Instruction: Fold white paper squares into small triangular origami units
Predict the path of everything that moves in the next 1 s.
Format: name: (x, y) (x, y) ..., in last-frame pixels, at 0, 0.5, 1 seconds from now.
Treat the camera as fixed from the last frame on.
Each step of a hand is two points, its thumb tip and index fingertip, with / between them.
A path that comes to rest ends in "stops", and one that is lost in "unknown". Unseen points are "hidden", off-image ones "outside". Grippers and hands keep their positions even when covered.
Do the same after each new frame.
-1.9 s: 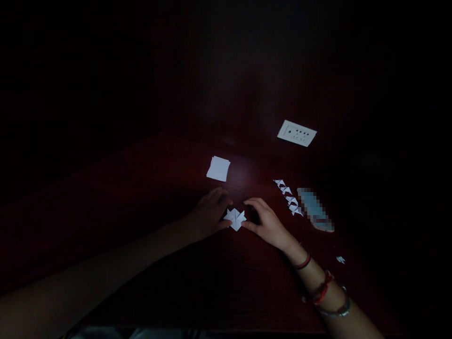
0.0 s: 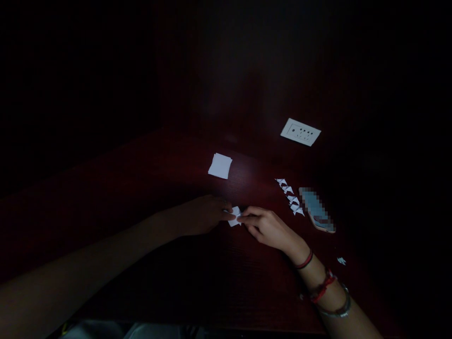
right hand: (249, 225)/(236, 222) (254, 221)/(244, 217) (247, 221)/(240, 215)

